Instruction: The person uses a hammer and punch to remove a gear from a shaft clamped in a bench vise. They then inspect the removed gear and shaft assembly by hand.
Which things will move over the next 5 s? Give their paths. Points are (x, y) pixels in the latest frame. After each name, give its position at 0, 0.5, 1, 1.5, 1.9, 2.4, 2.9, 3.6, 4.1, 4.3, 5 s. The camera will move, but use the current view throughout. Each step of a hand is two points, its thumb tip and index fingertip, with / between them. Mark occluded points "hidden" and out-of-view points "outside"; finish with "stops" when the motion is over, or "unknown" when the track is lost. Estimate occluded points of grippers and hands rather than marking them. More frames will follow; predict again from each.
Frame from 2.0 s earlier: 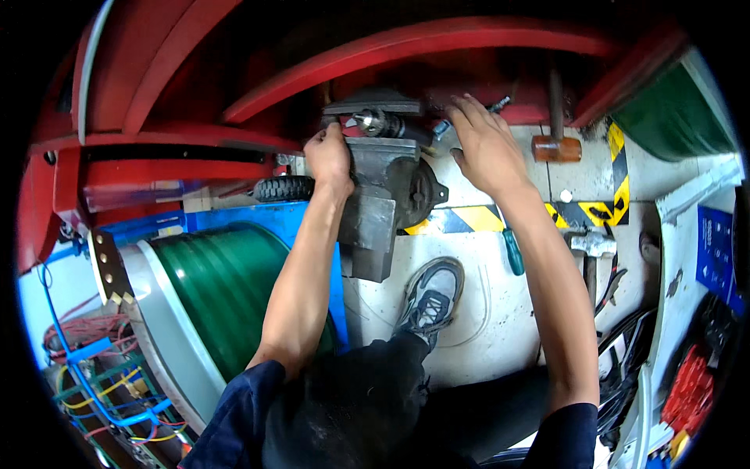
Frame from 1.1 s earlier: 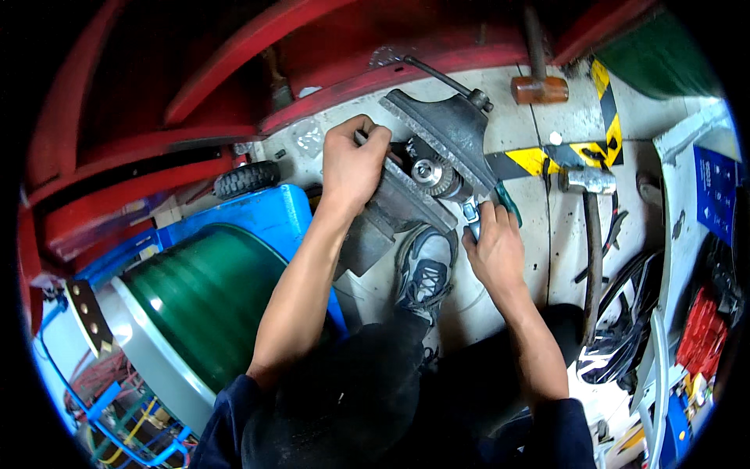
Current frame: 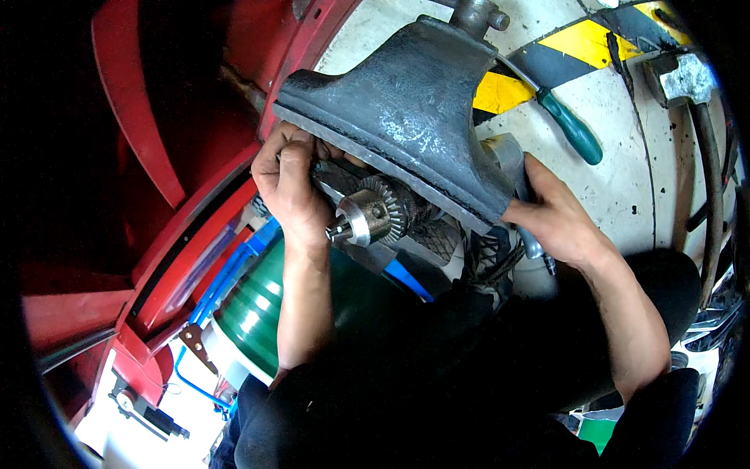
pneumatic drill with keyed chuck: (410, 209) (407, 206) (402, 203) (397, 211) (399, 214) (399, 215) (400, 214) (398, 213) (396, 213) (395, 213) (488, 232)
left hand: (298, 130)/(318, 146) (298, 131)/(320, 145) (289, 134)/(320, 124) (293, 134)/(314, 155) (291, 131)/(309, 157) (291, 128)/(309, 152) (292, 128)/(310, 156) (290, 130)/(307, 154) (289, 133)/(312, 146) (292, 136)/(312, 151) (306, 122)/(329, 134)
right hand: (490, 201)/(503, 174) (484, 205)/(506, 172) (493, 209)/(518, 163) (493, 209)/(518, 165) (484, 205)/(512, 182) (484, 203)/(514, 181) (485, 203)/(513, 177) (484, 203)/(515, 182) (483, 202)/(518, 183) (490, 207)/(518, 167) outside

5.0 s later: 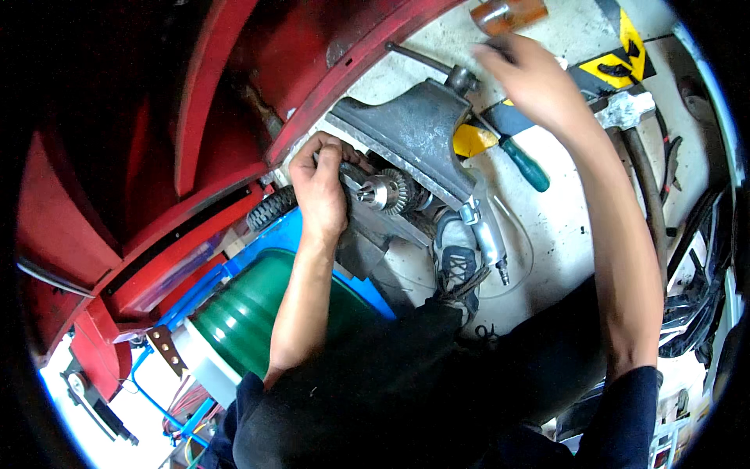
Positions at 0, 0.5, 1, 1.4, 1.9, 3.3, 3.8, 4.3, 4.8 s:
gray metal bench vise: (398, 158) (417, 154) (450, 172) (455, 185) (432, 176) (438, 168) (446, 155) (450, 156) (440, 158)
left hand: (334, 141)/(348, 154) (349, 133)/(362, 147) (408, 131)/(407, 142) (429, 138)/(430, 140) (339, 147)/(346, 143) (365, 157)/(369, 163) stops
right hand: (476, 49)/(497, 42) (460, 70)/(489, 83) (561, 179)/(571, 185) (547, 165)/(559, 172) (533, 166)/(542, 180) (525, 20)/(522, 47) (571, 244)/(545, 221) (544, 80)/(538, 87) (551, 242)/(559, 230)

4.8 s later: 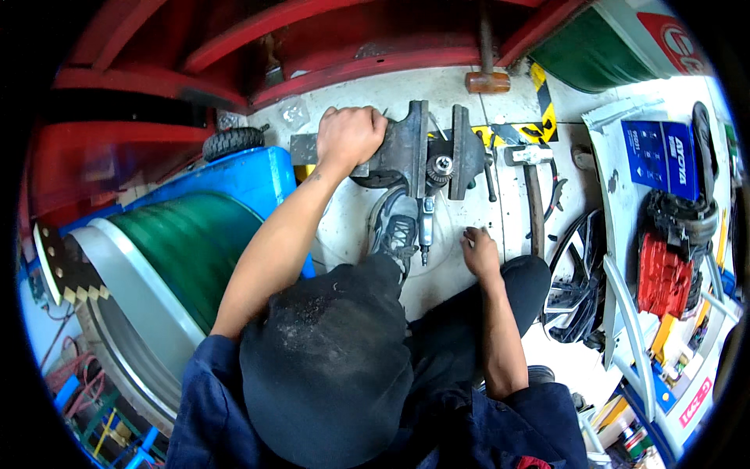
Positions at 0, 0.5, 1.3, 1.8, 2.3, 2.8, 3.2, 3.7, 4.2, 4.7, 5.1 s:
gray metal bench vise: (405, 150) (398, 143) (576, 354) stops
pneumatic drill with keyed chuck: (432, 185) (431, 184) (629, 406) (546, 449) outside (540, 453) (543, 459) outside outside (562, 467) (563, 455)
left hand: (379, 115)/(367, 125) (376, 114)/(365, 123) (649, 450)/(716, 282) (541, 456)/(561, 402) outside/(562, 419) outside/(598, 371) outside/(597, 376) (633, 438)/(599, 359) (624, 462)/(596, 377) (641, 411)/(605, 353) (646, 408)/(601, 350)
right hand: (466, 232)/(470, 228) (414, 221)/(425, 217) (485, 397)/(473, 357) (376, 401)/(365, 365) (386, 434)/(353, 402) (384, 408)/(373, 368) (385, 412)/(374, 372) (403, 450)/(366, 411) (389, 440)/(365, 392) (401, 451)/(363, 420) (390, 429)/(371, 379)

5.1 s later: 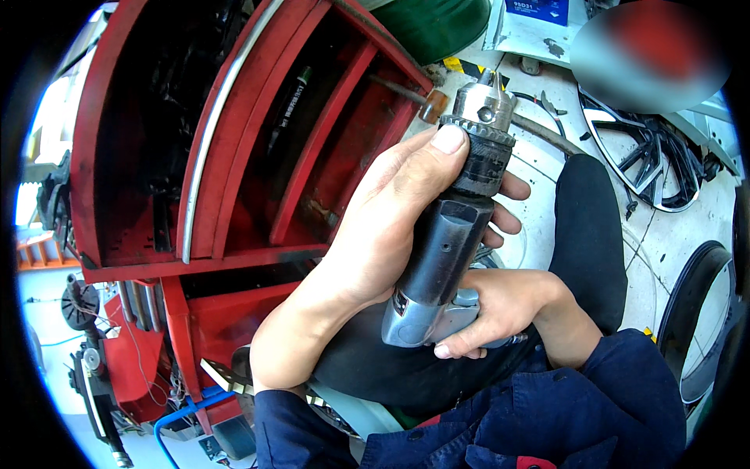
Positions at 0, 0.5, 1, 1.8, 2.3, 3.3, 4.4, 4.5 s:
pneumatic drill with keyed chuck: (450, 229) (449, 225) (449, 233) (445, 223) (460, 223) (472, 261) (451, 235) (449, 238)
left hand: (442, 110)/(499, 145) (408, 99)/(495, 155) (367, 99)/(498, 157) (491, 193)/(490, 156) (509, 250)/(490, 199) (502, 279)/(508, 237) (502, 223)/(496, 189) (482, 189)/(490, 179)
right hand: (440, 354)/(421, 325) (435, 343)/(420, 313) (435, 342)/(416, 300) (433, 339)/(424, 313) (456, 285)/(445, 250) (465, 273)/(456, 239) (457, 324)/(438, 297) (455, 339)/(432, 316)

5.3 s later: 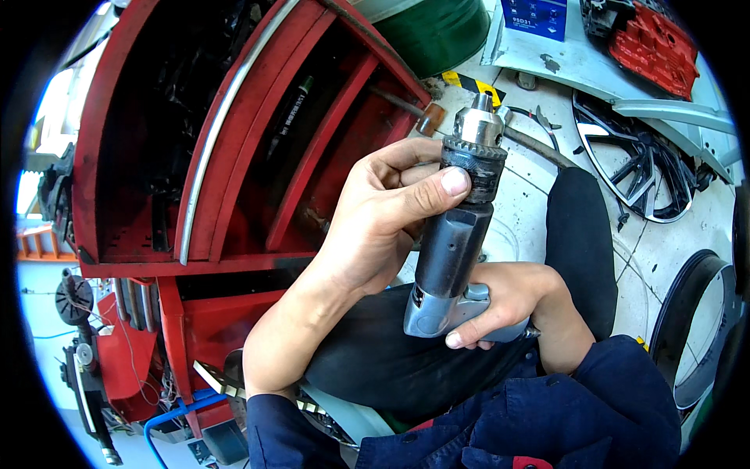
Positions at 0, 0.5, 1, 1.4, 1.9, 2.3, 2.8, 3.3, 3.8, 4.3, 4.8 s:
pneumatic drill with keyed chuck: (456, 234) (453, 232) (456, 247) (476, 228) (593, 264) (523, 289) (532, 309) (466, 288) (463, 309) (480, 312) (460, 266)
left hand: (461, 174)/(468, 156) (451, 175)/(464, 155) (449, 185)/(473, 160) (519, 255)/(508, 185) (542, 290)/(530, 259) (504, 307)/(503, 282) (508, 322)/(514, 305) (488, 327)/(491, 320) (493, 325)/(486, 318) (517, 326)/(509, 325) (497, 291)/(492, 286)
right hand: (453, 349)/(428, 325) (449, 345)/(431, 322) (453, 356)/(429, 332) (451, 342)/(440, 315) (606, 247)/(577, 200) (544, 311)/(568, 293) (542, 323)/(558, 320) (499, 317)/(499, 341) (488, 354)/(488, 366) (525, 360)/(529, 343) (520, 326)/(519, 322)

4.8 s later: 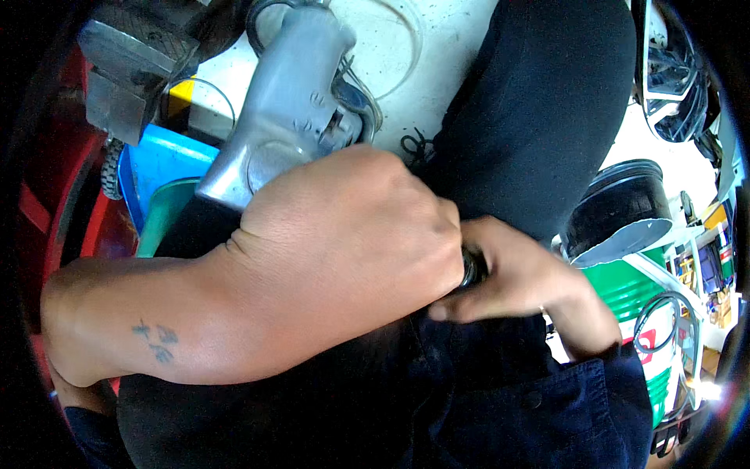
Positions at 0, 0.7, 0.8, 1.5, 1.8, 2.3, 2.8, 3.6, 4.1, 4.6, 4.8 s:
pneumatic drill with keyed chuck: (293, 135) (462, 193) (451, 184) (311, 128) (303, 118) outside outside outside outside stops
left hand: (397, 242)/(384, 240) (399, 180)/(423, 147) (378, 180)/(410, 130) (426, 191)/(424, 172) (427, 168)/(412, 161) (513, 59)/(492, 28) outside (396, 22)/outside (385, 13)/outside (390, 13)/outside (391, 13)/outside
right hand: (438, 314)/(433, 277) (496, 265)/(490, 192) (502, 261)/(504, 197) (474, 217)/(498, 205) (489, 180)/(504, 178) (543, 82)/outside unknown

